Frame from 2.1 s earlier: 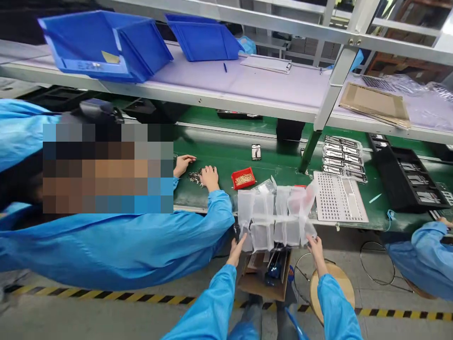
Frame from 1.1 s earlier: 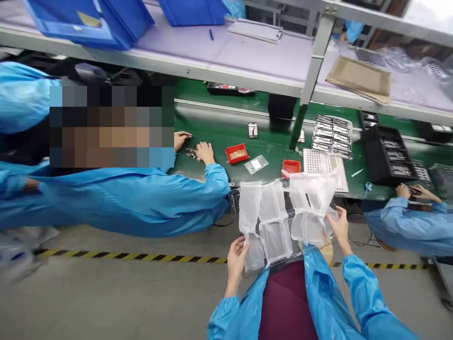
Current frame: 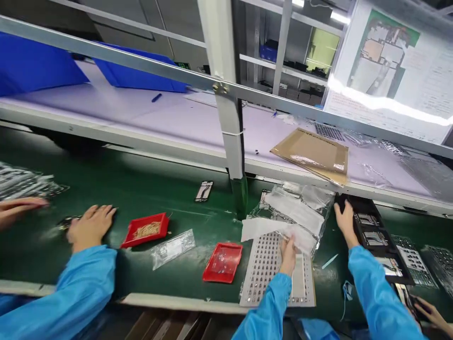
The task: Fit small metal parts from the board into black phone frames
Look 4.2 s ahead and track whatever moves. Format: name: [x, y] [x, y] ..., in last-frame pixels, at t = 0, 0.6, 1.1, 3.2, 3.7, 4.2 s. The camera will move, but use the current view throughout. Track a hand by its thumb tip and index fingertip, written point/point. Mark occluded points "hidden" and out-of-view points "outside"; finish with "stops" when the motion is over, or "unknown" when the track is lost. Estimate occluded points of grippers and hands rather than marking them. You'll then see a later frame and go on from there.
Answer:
black phone frame: [265, 199] [265, 199] [265, 199] [272, 195] stops
right hand: [334, 202]/[338, 199] [322, 221]/[323, 220] [325, 234]/[328, 224] [321, 244]/[325, 234] [323, 249]/[327, 241] [322, 225]/[326, 225]

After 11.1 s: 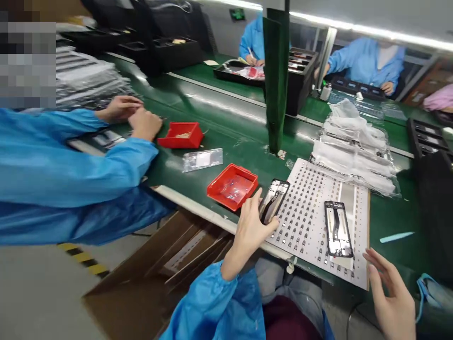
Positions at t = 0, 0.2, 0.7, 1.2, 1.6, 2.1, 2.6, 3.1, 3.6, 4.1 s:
teal tweezers: [396, 237] [396, 237] [399, 238] [438, 247] [380, 246] [361, 240] [362, 247] [365, 243] [375, 242] [323, 216]
right hand: [371, 267]/[370, 253] [372, 262]/[370, 249] [406, 246]/[391, 236] [430, 246]/[423, 244] [380, 244]/[376, 245] [362, 239]/[358, 241] [356, 244]/[351, 249] [354, 249]/[347, 248] [375, 249]/[362, 244] [434, 287]/[441, 292]

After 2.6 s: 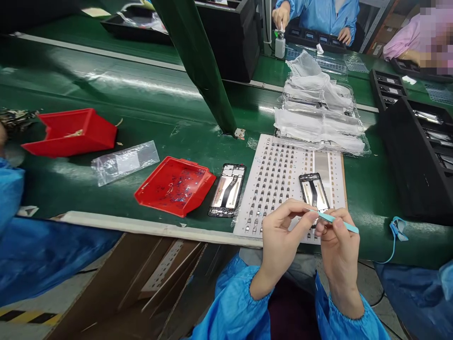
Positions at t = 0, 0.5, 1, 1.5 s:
teal tweezers: [335, 222] [339, 216] [350, 209] [296, 193]
left hand: [316, 212]/[317, 216] [318, 226]/[320, 229] [314, 213]/[322, 215] [282, 198]/[280, 190]
right hand: [331, 216]/[327, 222] [330, 221]/[323, 221] [350, 213]/[338, 211] [400, 225]/[405, 226]

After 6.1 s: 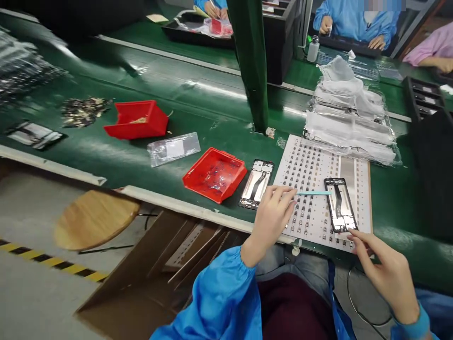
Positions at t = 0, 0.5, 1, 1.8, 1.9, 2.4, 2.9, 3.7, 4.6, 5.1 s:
teal tweezers: [311, 193] [343, 191] [397, 230] [394, 221] [391, 219] [385, 218] [342, 188] [334, 183] [344, 198] [358, 183]
small metal part: hidden hidden hidden hidden hidden hidden hidden [313, 188] [312, 197] [330, 184]
left hand: [293, 199]/[298, 190] [315, 201]/[316, 196] [344, 227]/[351, 226] [339, 229]/[339, 227] [339, 229]/[338, 228] [329, 216]/[329, 220] [311, 209]/[317, 201] [310, 208]/[316, 201] [309, 200]/[309, 203] [220, 171]/[215, 180]
right hand: [356, 244]/[349, 235] [340, 234]/[338, 219] [348, 227]/[342, 220] [386, 217]/[380, 216] [379, 217]/[374, 214] [376, 217]/[371, 216] [335, 188]/[335, 189] [325, 184]/[328, 187] [330, 202]/[332, 198] unknown

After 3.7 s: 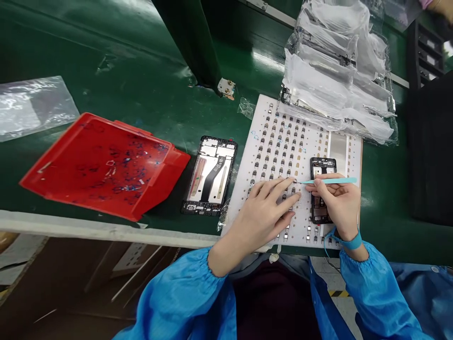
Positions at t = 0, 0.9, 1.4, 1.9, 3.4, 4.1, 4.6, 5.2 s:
black phone frame: [323, 190] [323, 190] [323, 190] [323, 190] [302, 195] [301, 201] stops
teal tweezers: [328, 181] [350, 219] [360, 185] [366, 163] [379, 188] [351, 177] [346, 177] [346, 177]
small metal part: [296, 181] [296, 204] [319, 178] [335, 160] [340, 177] [317, 168] stops
left hand: [291, 208]/[299, 197] [291, 206]/[292, 213] [105, 167]/[102, 185] unknown
right hand: [313, 178]/[316, 179] [323, 211]/[326, 207] unknown

